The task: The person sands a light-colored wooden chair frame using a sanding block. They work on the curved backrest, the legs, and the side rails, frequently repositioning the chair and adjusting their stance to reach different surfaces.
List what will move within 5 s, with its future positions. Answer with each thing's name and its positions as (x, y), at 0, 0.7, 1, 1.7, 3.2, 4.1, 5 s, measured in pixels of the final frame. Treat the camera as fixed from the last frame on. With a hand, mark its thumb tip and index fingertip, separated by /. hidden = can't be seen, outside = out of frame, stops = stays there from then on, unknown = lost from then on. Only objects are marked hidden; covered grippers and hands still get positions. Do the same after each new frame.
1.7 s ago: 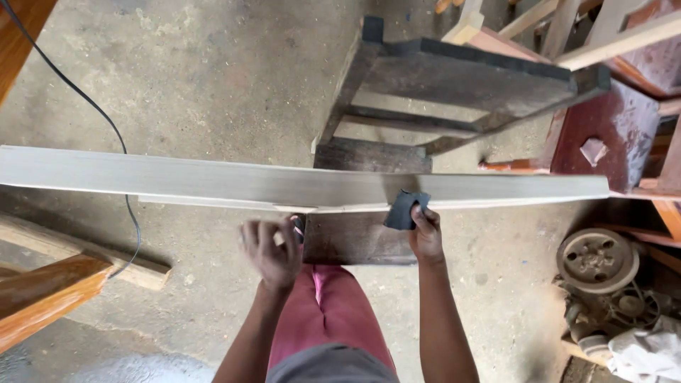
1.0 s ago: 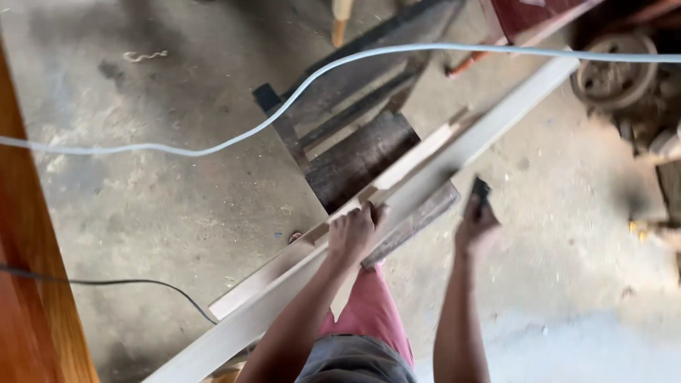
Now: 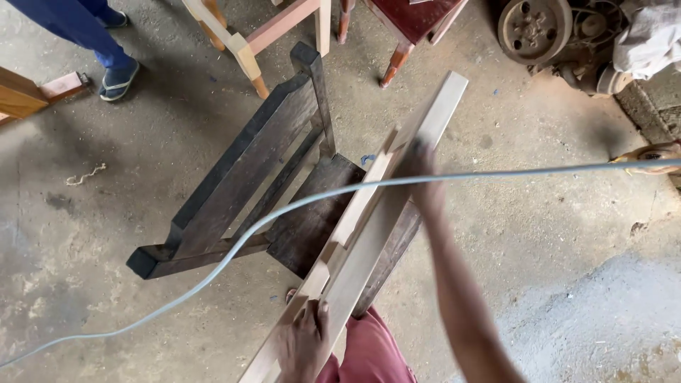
light wooden chair frame: (335, 298) (336, 294) (336, 290) (334, 289) (333, 294) (336, 298) (300, 323)
dark sandpaper pad: (419, 152) (445, 72) (413, 152) (322, 293) (350, 240) (382, 177) (386, 171)
left hand: (325, 308)/(322, 309) (323, 303)/(318, 308) (320, 305)/(315, 307) (303, 312)/(309, 304) (334, 338)/(304, 319) (335, 343)/(304, 315) (286, 381)/(259, 347)
right hand: (428, 160)/(418, 142) (447, 86)/(445, 71) (414, 164)/(412, 142) (329, 274)/(320, 280) (351, 240)/(341, 238) (371, 188)/(359, 179) (383, 178)/(375, 167)

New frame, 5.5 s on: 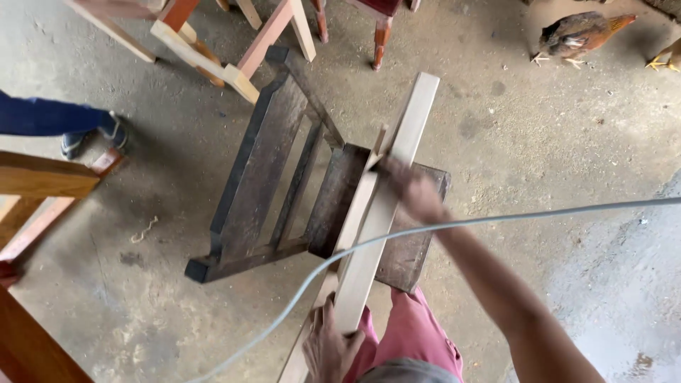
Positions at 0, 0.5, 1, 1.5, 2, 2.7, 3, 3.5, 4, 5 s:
light wooden chair frame: (353, 282) (353, 273) (353, 267) (355, 258) (362, 237) (358, 234) (364, 223) (371, 238) (379, 238) (383, 240)
dark sandpaper pad: (385, 165) (399, 148) (391, 173) (389, 182) (414, 78) (377, 168) (405, 80) (416, 82) (435, 74) (425, 122)
left hand: (361, 328)/(330, 293) (358, 329)/(326, 292) (354, 328)/(322, 287) (351, 251)/(345, 229) (350, 231)/(345, 212) (344, 231)/(341, 211) (349, 232)/(346, 213) (361, 235)/(360, 212) (374, 239)/(368, 217) (379, 239)/(373, 217)
right hand: (397, 178)/(383, 162) (419, 175)/(397, 144) (410, 194)/(397, 160) (403, 207)/(403, 167) (413, 98)/(410, 97) (387, 182)/(390, 154) (410, 110)/(405, 87) (414, 109)/(408, 87) (435, 96)/(429, 85) (436, 145)/(423, 114)

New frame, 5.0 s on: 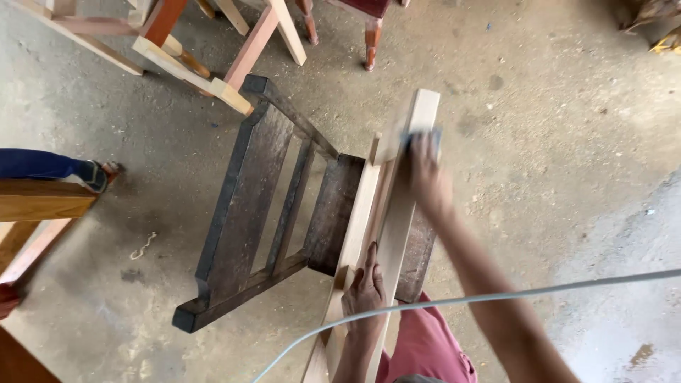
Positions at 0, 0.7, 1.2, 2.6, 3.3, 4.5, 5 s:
light wooden chair frame: (383, 271) (383, 268) (382, 269) (369, 292) (350, 294) (334, 324) (332, 321)
dark sandpaper pad: (422, 141) (416, 142) (413, 157) (389, 191) (342, 359) (349, 280) (329, 313)
left hand: (379, 269)/(371, 246) (378, 271)/(372, 249) (408, 283)/(369, 247) outside/(330, 348) (331, 337)/(324, 308) (310, 332)/(313, 315) (311, 329)/(312, 314)
right hand: (436, 166)/(419, 133) (427, 157)/(419, 139) (428, 166)/(413, 145) (412, 223)/(394, 190) (352, 371)/(346, 346) (346, 307)/(349, 288) (332, 335)/(336, 308)

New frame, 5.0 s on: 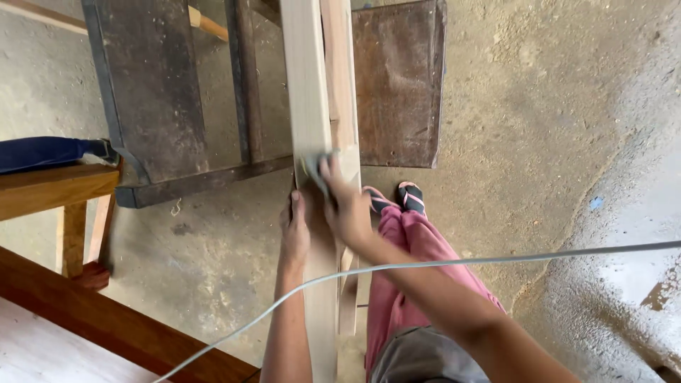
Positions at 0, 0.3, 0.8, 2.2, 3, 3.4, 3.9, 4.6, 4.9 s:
light wooden chair frame: (322, 181) (325, 169) (320, 180) (316, 127) (317, 128) (318, 126) (319, 125) (316, 133) (321, 128)
dark sandpaper pad: (317, 172) (321, 230) (311, 89) (334, 120) outside outside (321, 15) (327, 50) (359, 136)
left hand: (296, 190)/(302, 181) (298, 189)/(300, 172) (300, 199)/(300, 179) (300, 149)/(279, 136) (305, 156)/(288, 155) (307, 154)/(290, 154) (306, 151)/(285, 142) (302, 141)/(283, 123) (303, 139)/(283, 121)
right hand: (330, 197)/(320, 163) (338, 239)/(323, 210) (331, 119)/(317, 77) (334, 106)/(323, 121) outside outside outside/(303, 18) (324, 66)/(324, 91) (359, 145)/(353, 130)

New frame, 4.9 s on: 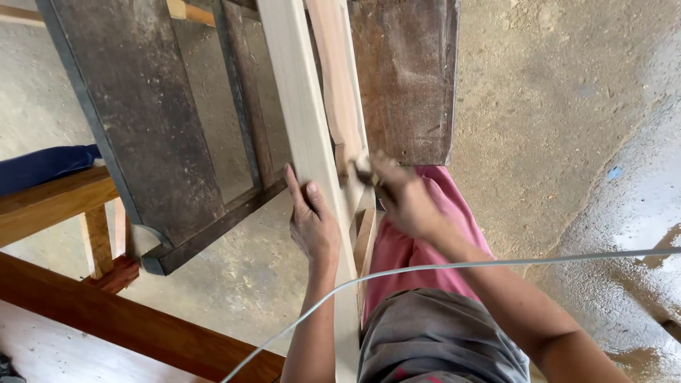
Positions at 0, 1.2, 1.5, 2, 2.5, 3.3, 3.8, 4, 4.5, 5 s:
light wooden chair frame: (327, 170) (324, 170) (321, 172) (321, 167) (323, 173) (320, 176) (316, 171) (322, 170) (321, 169) (313, 189)
dark sandpaper pad: (367, 176) (399, 156) (349, 182) (350, 183) (349, 189) (346, 193) (348, 199) (365, 154) (347, 170) (378, 155)
left hand: (309, 186)/(288, 166) (308, 189)/(292, 176) (308, 188)/(290, 178) (307, 188)/(291, 177) (306, 186)/(291, 175) (303, 193)/(289, 183) (301, 192)/(287, 180) (310, 193)/(295, 183) (305, 185)/(291, 175) (291, 207)/(280, 181)
right hand: (368, 186)/(360, 169) (389, 166)/(390, 190) (348, 189)/(351, 172) (356, 205)/(350, 191) (358, 199)/(343, 180) (348, 203)/(343, 191) (351, 210)/(344, 210) (364, 155)/(363, 156) (351, 191)/(343, 179) (390, 157)/(387, 165)

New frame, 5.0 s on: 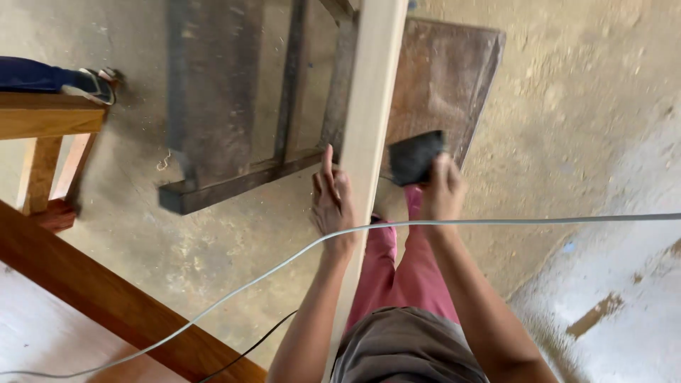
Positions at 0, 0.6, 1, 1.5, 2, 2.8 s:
light wooden chair frame: (364, 165) (373, 178) (378, 163) (377, 156) (379, 138) (380, 128)
dark sandpaper pad: (416, 156) (337, 243) (371, 51) (341, 191) outside outside
left hand: (340, 176)/(331, 148) (343, 263)/(340, 244) (391, 92)/(385, 57) (359, 212)/(358, 187) outside outside
right hand: (429, 161)/(421, 169) (411, 42)/(415, 31) (414, 43)/(396, 32) (414, 40)/(420, 42) (381, 91)/(389, 64) (363, 108)/(384, 61)

